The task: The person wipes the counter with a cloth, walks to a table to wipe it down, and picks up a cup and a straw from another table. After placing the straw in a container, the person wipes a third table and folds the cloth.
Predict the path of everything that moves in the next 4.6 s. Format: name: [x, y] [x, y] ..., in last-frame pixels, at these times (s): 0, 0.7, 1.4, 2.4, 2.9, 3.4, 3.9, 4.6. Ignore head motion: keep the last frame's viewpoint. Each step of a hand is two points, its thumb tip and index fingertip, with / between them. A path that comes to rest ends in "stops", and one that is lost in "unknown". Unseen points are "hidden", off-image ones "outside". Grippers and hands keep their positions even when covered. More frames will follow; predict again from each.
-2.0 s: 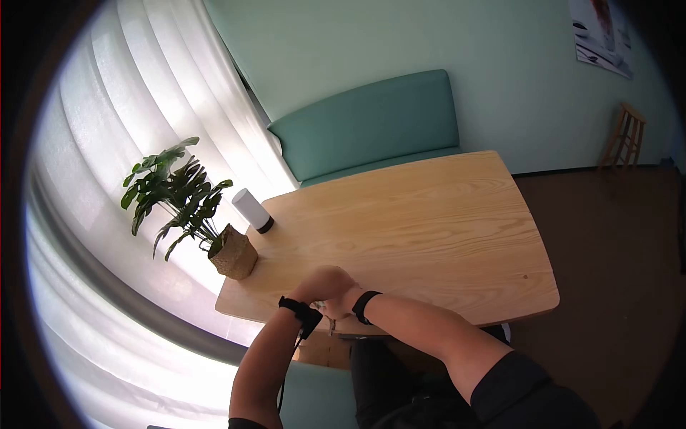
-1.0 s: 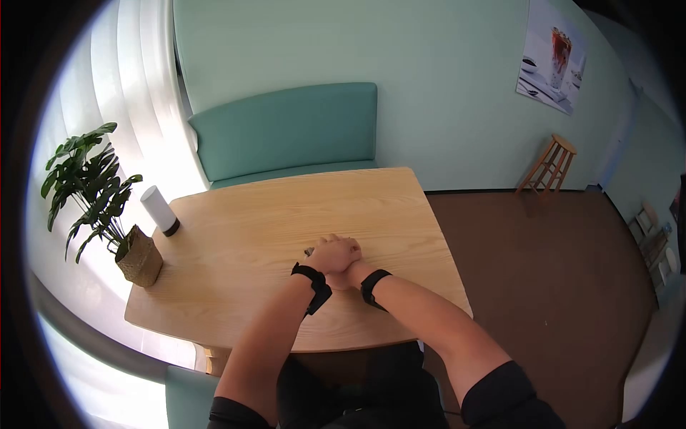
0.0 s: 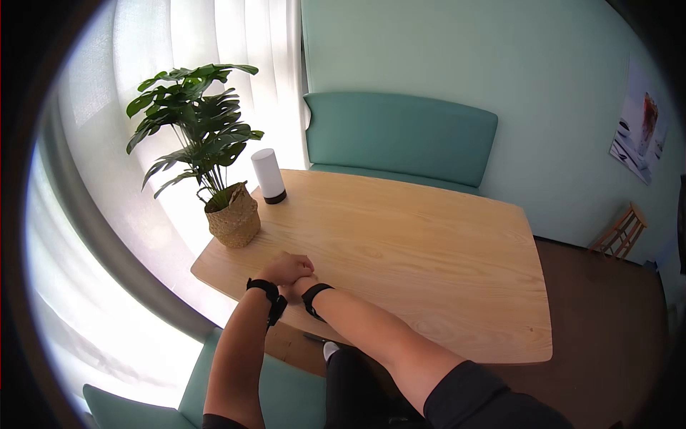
grey-green cleaning cloth: hidden [375, 314] [512, 268] [459, 244] [498, 234] [424, 257] [503, 230] [456, 217]
left hand: [310, 273]/[309, 271] [401, 286]/[384, 283] [461, 285]/[448, 279] [417, 280]/[401, 265] [388, 309]/[388, 267] [387, 312]/[395, 264] [382, 311]/[393, 264] [386, 312]/[398, 261]
right hand: [278, 291]/[279, 285] [378, 327]/[370, 301] [510, 275]/[515, 256] [458, 252]/[462, 234] [494, 239]/[504, 225] [428, 268]/[426, 242] [500, 236]/[509, 222] [455, 225]/[462, 208]

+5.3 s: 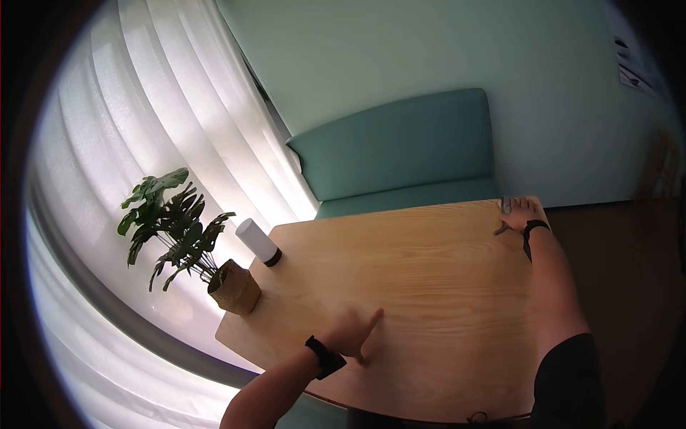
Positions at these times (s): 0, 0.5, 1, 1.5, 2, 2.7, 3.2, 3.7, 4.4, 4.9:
grey-green cleaning cloth: [506, 210] [486, 245] [440, 371] [519, 337] [486, 284] [474, 269] [405, 339] [417, 310] [501, 259] [427, 327]
right hand: [499, 215]/[513, 198] [480, 257]/[491, 229] [438, 389]/[440, 350] [512, 352]/[524, 313] [479, 297]/[492, 266] [468, 282]/[482, 253] [403, 354]/[402, 318] [413, 324]/[417, 288] [494, 272]/[507, 242] [425, 341]/[428, 304]

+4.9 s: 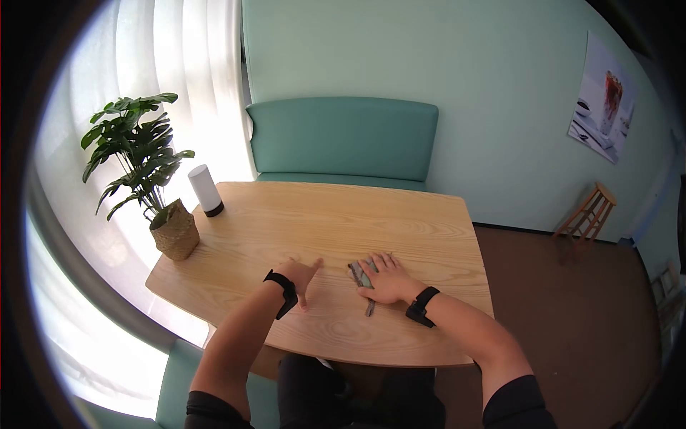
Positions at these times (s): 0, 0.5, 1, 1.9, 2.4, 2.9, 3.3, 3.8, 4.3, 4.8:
grey-green cleaning cloth: [362, 279] [334, 307] [413, 249] [386, 283] [349, 278] [430, 238] [423, 246] [350, 297] [369, 263] [399, 253]
right hand: [361, 290]/[363, 260] [337, 324]/[327, 289] [406, 260]/[415, 235] [380, 298]/[383, 266] [348, 290]/[348, 260] [422, 246]/[436, 227] [417, 255]/[429, 234] [350, 311]/[348, 279] [366, 276]/[370, 248] unknown

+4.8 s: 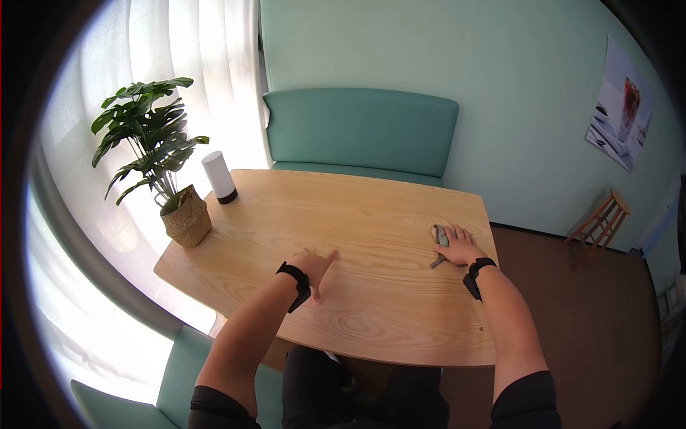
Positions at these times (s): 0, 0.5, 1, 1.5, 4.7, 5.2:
grey-green cleaning cloth: [415, 248] [442, 240] hidden hidden hidden hidden

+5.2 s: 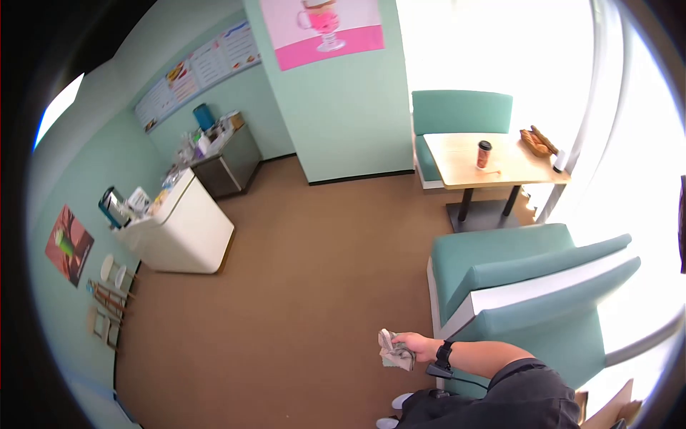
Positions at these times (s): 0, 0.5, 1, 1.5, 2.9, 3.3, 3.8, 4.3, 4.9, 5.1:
grey-green cleaning cloth: hidden [404, 348] [391, 296] [371, 271] [430, 184] [456, 179] [476, 170] [477, 171] [445, 146] [422, 143]
paper cup with black lid: [483, 154] [483, 154] [483, 154] [483, 154] [483, 154] [483, 154] [483, 154] [480, 152] [436, 129] [417, 126]
orange looped straw: [492, 173] [492, 173] [492, 173] [492, 173] [492, 173] [492, 173] [492, 173] [495, 173] [452, 141] [426, 134]

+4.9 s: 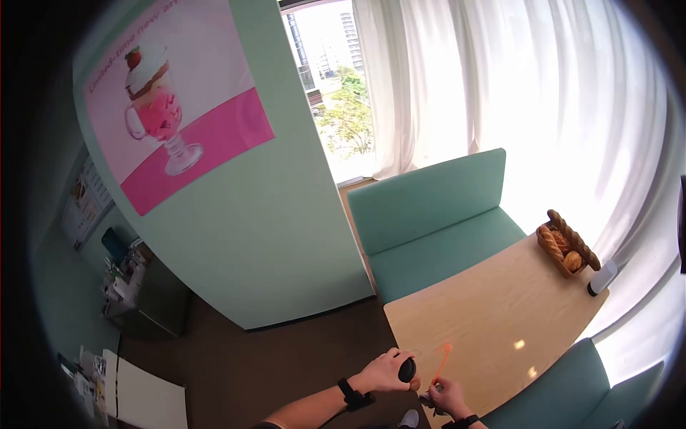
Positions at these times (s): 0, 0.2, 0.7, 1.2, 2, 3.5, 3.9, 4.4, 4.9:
grey-green cleaning cloth: [430, 403] [383, 406] [276, 391] [206, 366] [146, 329] [105, 307] [101, 306] [101, 302] [101, 294]
paper cup with black lid: [408, 374] [364, 386] [244, 405] [193, 366] [137, 336] [99, 314] [97, 315] [102, 306] [106, 299]
orange looped straw: [443, 360] [386, 360] [254, 389] [202, 356] [146, 323] [105, 304] [102, 302] [105, 298] [106, 290]
left hand: [407, 385]/[411, 357] [356, 400]/[360, 372] [233, 415]/[227, 393] [185, 370]/[180, 356] [131, 335]/[128, 328] [96, 311]/[95, 309] [95, 312]/[94, 310] [99, 303]/[99, 302] [103, 295]/[103, 295]
right hand: [430, 387]/[433, 386] [383, 390]/[390, 388] [257, 411]/[259, 406] [198, 361]/[201, 358] [142, 325]/[144, 324] [104, 305]/[105, 305] [101, 303]/[102, 303] [101, 299]/[102, 299] [101, 291]/[102, 291]

